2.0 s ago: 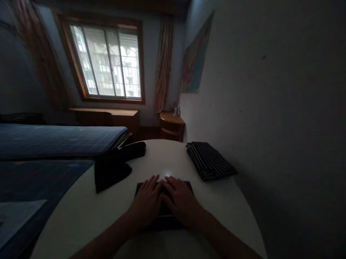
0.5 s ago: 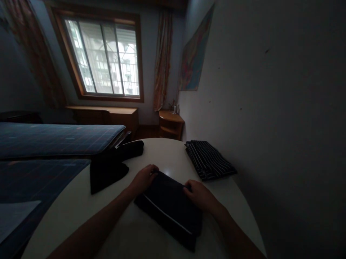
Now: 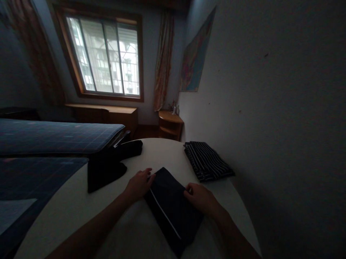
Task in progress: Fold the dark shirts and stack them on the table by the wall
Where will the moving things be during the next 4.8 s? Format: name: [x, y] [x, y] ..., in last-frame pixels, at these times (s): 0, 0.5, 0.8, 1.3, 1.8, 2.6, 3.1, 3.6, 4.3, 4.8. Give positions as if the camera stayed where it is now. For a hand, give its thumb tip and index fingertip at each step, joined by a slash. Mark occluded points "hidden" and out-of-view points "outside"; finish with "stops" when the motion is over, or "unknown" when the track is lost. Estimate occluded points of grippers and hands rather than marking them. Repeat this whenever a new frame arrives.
folded navy shirt with white piping: [171, 205] [171, 204] [173, 201] [175, 189] [202, 154] [209, 158] stops
black collared shirt: [110, 164] [110, 164] [110, 164] [110, 164] [110, 164] [110, 164] [110, 164] [110, 164] [123, 166] [145, 182]
left hand: [154, 175]/[153, 170] [150, 187]/[142, 191] [151, 182]/[147, 181] [157, 175]/[158, 163] [181, 142]/[183, 134] [195, 156]/[195, 148] [163, 176]/[166, 171] [137, 169]/[139, 162] [138, 177]/[141, 178] [163, 203]/[168, 197]
right hand: [185, 192]/[187, 194] [185, 199]/[190, 201] [186, 195]/[191, 198] [190, 186]/[184, 175] [216, 154]/[210, 149] [217, 155]/[216, 154] [199, 156]/[200, 153] [202, 155]/[200, 151] [176, 177]/[172, 172] [170, 184]/[163, 177]

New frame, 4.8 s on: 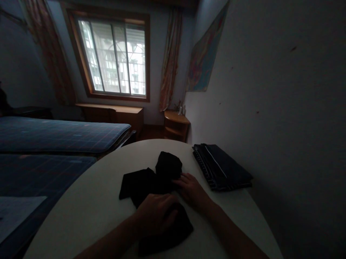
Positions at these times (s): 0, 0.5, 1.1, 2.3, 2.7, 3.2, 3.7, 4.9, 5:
black collared shirt: [154, 189] [157, 196] [143, 190] [150, 193] [145, 194] [142, 191] [150, 196] [158, 195] [160, 186]
left hand: [173, 212]/[178, 206] [153, 174]/[156, 175] [120, 162]/[121, 158] [149, 170]/[148, 167] [148, 172]/[150, 167] [135, 162]/[138, 157] [148, 181]/[146, 164] [130, 172]/[133, 173] [122, 165]/[124, 164]
right hand: [179, 190]/[171, 182] [184, 187]/[181, 178] [198, 171]/[195, 170] [193, 180]/[189, 167] [177, 195]/[176, 177] [190, 177]/[188, 176] [176, 208]/[164, 192] [190, 185]/[186, 183] [200, 175]/[197, 173]

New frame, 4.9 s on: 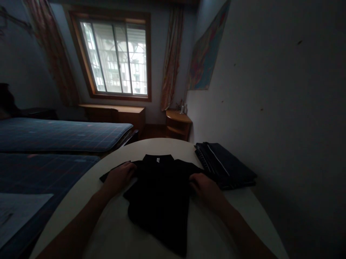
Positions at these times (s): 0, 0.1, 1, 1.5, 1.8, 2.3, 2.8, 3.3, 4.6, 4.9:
black collared shirt: [161, 193] [163, 184] [160, 180] [164, 180] [164, 183] [157, 209] [155, 209] [153, 207] [148, 198] [150, 196]
left hand: [133, 170]/[136, 171] [125, 164]/[127, 163] [133, 162]/[136, 160] [149, 187]/[153, 170] [149, 187]/[157, 185] [128, 245]/[127, 253] [138, 226]/[140, 198] [145, 183]/[140, 171] [130, 173]/[129, 163] [141, 175]/[137, 165]
right hand: [193, 184]/[189, 181] [202, 173]/[199, 171] [208, 168]/[205, 166] [202, 175]/[199, 173] [188, 197]/[184, 188] outside outside/[173, 224] [163, 189]/[169, 175] [171, 168]/[177, 162] [169, 168]/[177, 161]

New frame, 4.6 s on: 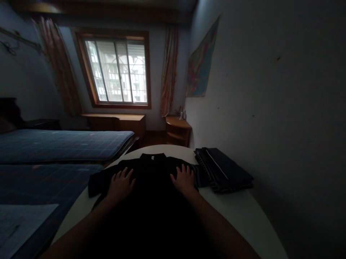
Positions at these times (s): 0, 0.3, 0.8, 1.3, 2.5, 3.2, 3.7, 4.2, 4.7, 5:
black collared shirt: [151, 204] [153, 203] [153, 197] [151, 204] [154, 202] [156, 196] [154, 196] stops
left hand: [133, 180]/[132, 170] [143, 182]/[139, 172] [144, 173]/[140, 166] [141, 183]/[142, 173] [155, 173]/[153, 165] [151, 171]/[150, 161] [160, 177]/[160, 169] [161, 178]/[161, 169] [159, 175]/[162, 164] [161, 175]/[166, 170]
right hand: [172, 174]/[178, 167] [170, 174]/[178, 167] [171, 166]/[175, 161] [164, 180]/[166, 174] [174, 178]/[178, 166] [184, 166]/[187, 163] unknown

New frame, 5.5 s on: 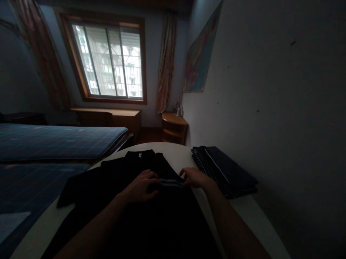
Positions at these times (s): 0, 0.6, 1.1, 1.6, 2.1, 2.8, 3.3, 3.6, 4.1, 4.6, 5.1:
left hand: [157, 191]/[162, 184] [158, 186]/[163, 184] [157, 188]/[164, 183] [157, 188]/[165, 181] [155, 181]/[159, 174] [153, 179]/[156, 168] [155, 184]/[161, 174] [155, 185]/[161, 175] [156, 187]/[161, 175] [166, 172]/[170, 168] [176, 165]/[172, 164]
right hand: [186, 186]/[180, 178] [176, 169]/[175, 167] [160, 159]/[159, 157] [168, 154]/[169, 153] [162, 164]/[166, 158] [171, 187]/[171, 177] [187, 182]/[188, 182] [186, 182]/[186, 179] [188, 193]/[180, 181] [189, 200]/[181, 184] [190, 205]/[175, 189]

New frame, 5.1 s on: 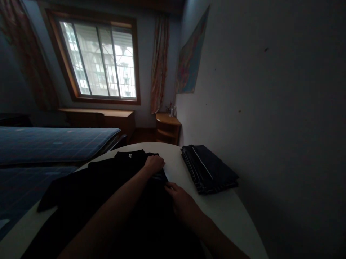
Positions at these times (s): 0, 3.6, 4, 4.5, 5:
black collared shirt: [124, 204] [111, 214] [109, 216] [124, 199] [125, 196]
left hand: [166, 164]/[162, 163] [135, 178]/[136, 168] [131, 185]/[132, 173] [143, 170]/[143, 162] [144, 166]/[143, 158]
right hand: [176, 201]/[162, 187] outside [134, 240]/[132, 214] [150, 205]/[150, 189] [151, 220]/[159, 218]

